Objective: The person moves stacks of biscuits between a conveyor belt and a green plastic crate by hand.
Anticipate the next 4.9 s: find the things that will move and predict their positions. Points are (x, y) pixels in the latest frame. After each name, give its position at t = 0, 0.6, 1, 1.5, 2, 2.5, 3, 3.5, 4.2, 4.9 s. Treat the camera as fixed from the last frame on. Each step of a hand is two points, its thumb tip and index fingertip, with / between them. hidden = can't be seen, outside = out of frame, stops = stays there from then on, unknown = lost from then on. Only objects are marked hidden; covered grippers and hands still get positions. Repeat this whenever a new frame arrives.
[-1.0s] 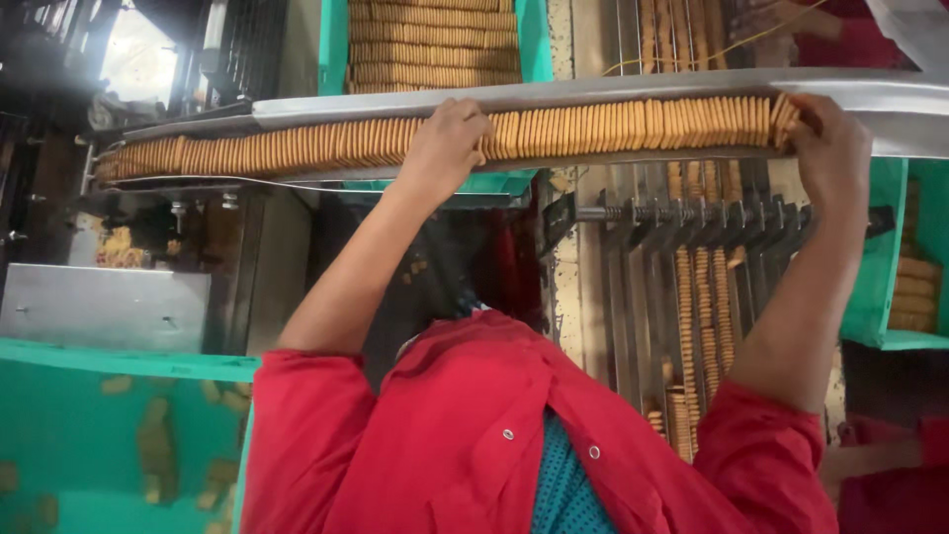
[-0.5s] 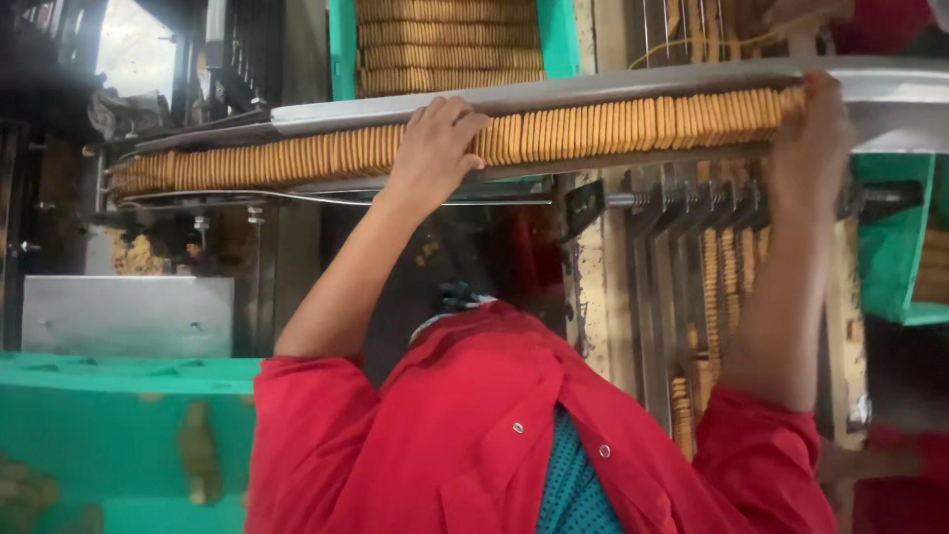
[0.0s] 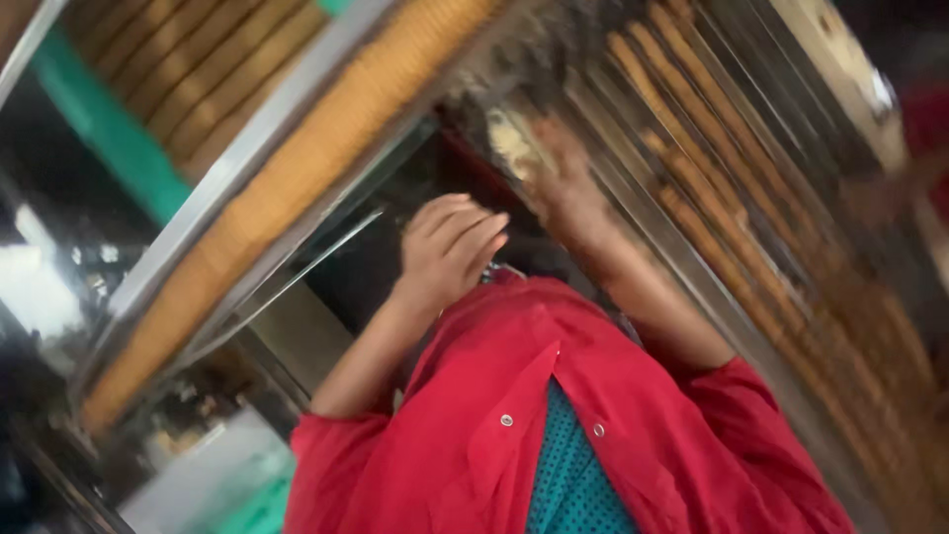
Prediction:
row of golden biscuits: hidden (734, 286) (772, 329) (745, 302) (754, 287) (711, 15) outside hidden hidden hidden
row of golden biscuits: hidden hidden hidden hidden hidden hidden hidden hidden (824, 375) (801, 351)
left hand: (505, 234)/(501, 217) (674, 225)/(670, 189) (701, 270)/(719, 240) (705, 275)/(720, 255) (718, 258)/(733, 238) (636, 80)/(623, 35) (323, 113)/(267, 102) (481, 130)/(471, 105) (732, 329)/(749, 289) (719, 289)/(762, 276)
right hand: (550, 171)/(548, 149) (766, 368)/(803, 363) (815, 401)/(848, 407) (771, 353)/(800, 347) (797, 334)/(815, 328) (858, 30)/outside outside (673, 160)/(652, 145) (810, 406)/(838, 405) (822, 399)/(860, 396)

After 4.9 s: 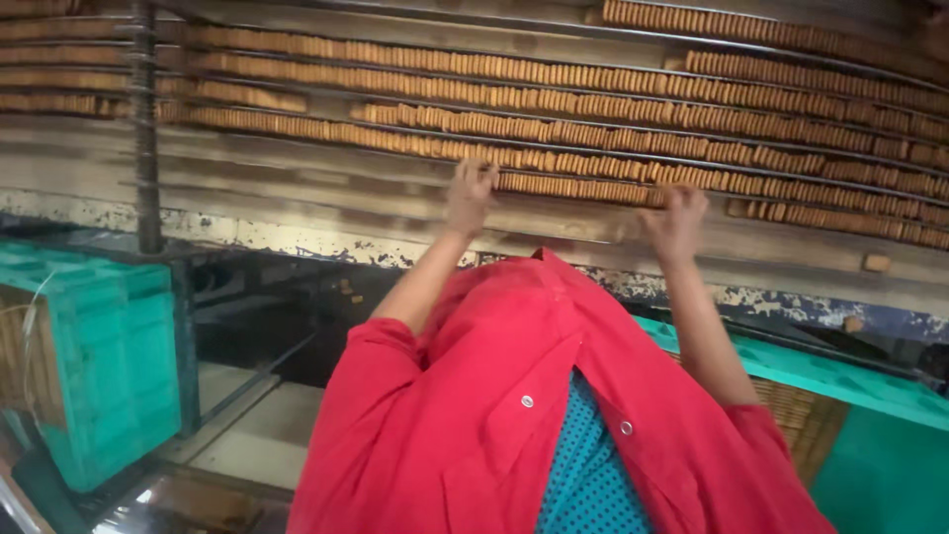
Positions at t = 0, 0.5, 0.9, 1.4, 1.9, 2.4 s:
row of golden biscuits: (581, 188) (570, 187) (440, 124) outside outside hidden
left hand: (485, 192)/(494, 159) (526, 192)/(521, 174) (380, 172)/(355, 144) outside outside (313, 189)/(276, 159)
right hand: (643, 208)/(664, 181) (610, 204)/(623, 175) (536, 108)/(537, 74) outside outside (412, 227)/(400, 216)

